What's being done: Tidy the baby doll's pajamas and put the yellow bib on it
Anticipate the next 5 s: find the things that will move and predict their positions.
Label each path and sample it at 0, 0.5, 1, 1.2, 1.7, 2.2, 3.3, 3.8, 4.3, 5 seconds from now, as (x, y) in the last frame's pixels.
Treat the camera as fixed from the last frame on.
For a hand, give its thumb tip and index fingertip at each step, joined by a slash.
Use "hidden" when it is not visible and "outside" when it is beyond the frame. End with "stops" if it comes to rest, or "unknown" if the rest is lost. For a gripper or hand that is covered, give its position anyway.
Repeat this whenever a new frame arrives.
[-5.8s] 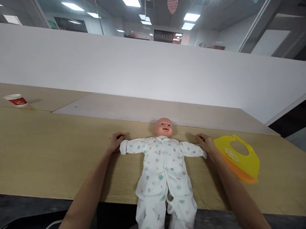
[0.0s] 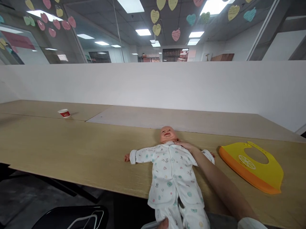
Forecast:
baby doll in white pajamas: (175, 181) (172, 173) (173, 150) (172, 143) (173, 139) stops
right hand: (173, 142)/(170, 139) (174, 136)/(171, 136) (175, 125)/(172, 126) (175, 121)/(173, 120) (174, 120)/(171, 120) (174, 120)/(175, 119) (201, 139)/(200, 139) (189, 149)/(189, 147) (187, 148)/(188, 148) (185, 146)/(182, 143)

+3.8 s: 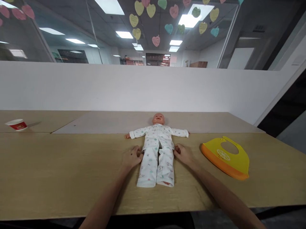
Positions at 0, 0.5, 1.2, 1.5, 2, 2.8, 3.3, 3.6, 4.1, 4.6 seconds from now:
left hand: (139, 153)/(139, 150) (144, 149)/(143, 152) (146, 149)/(148, 146) (150, 149)/(151, 148) (148, 151)/(148, 153) (144, 149)/(145, 150) (143, 188)/(151, 181) (146, 188)/(154, 182) (152, 181)/(158, 182) (153, 183)/(158, 183)
right hand: (175, 149)/(175, 148) (173, 149)/(174, 149) (171, 147)/(168, 145) (169, 147)/(167, 146) (161, 163)/(160, 163) (146, 219)/(144, 203) outside/(138, 194) (139, 212)/(138, 187) (147, 210)/(145, 187) (144, 185)/(141, 174)

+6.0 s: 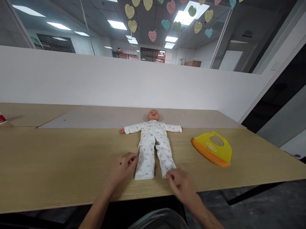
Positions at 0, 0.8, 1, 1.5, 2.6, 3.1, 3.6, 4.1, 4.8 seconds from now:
left hand: (137, 157)/(137, 161) (135, 144)/(136, 143) (135, 143)/(136, 144) (165, 176)/(168, 166) (158, 150)/(157, 152) unknown

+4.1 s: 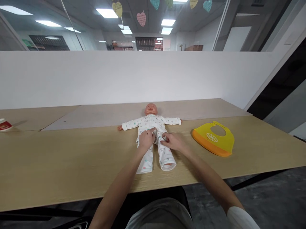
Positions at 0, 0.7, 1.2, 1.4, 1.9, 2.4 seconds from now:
left hand: (151, 135)/(154, 129) (152, 124)/(154, 123) (153, 127)/(154, 125) (149, 130)/(150, 129) (152, 135)/(153, 136) (149, 135)/(150, 134)
right hand: (162, 141)/(164, 139) (159, 133)/(158, 132) (155, 136)/(155, 136) (157, 133)/(158, 133) stops

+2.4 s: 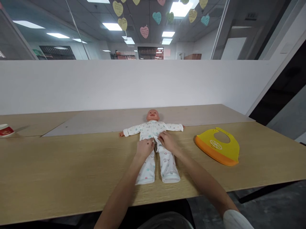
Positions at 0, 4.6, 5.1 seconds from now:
right hand: (159, 138)/(159, 139) (160, 126)/(158, 126) (162, 124)/(160, 125)

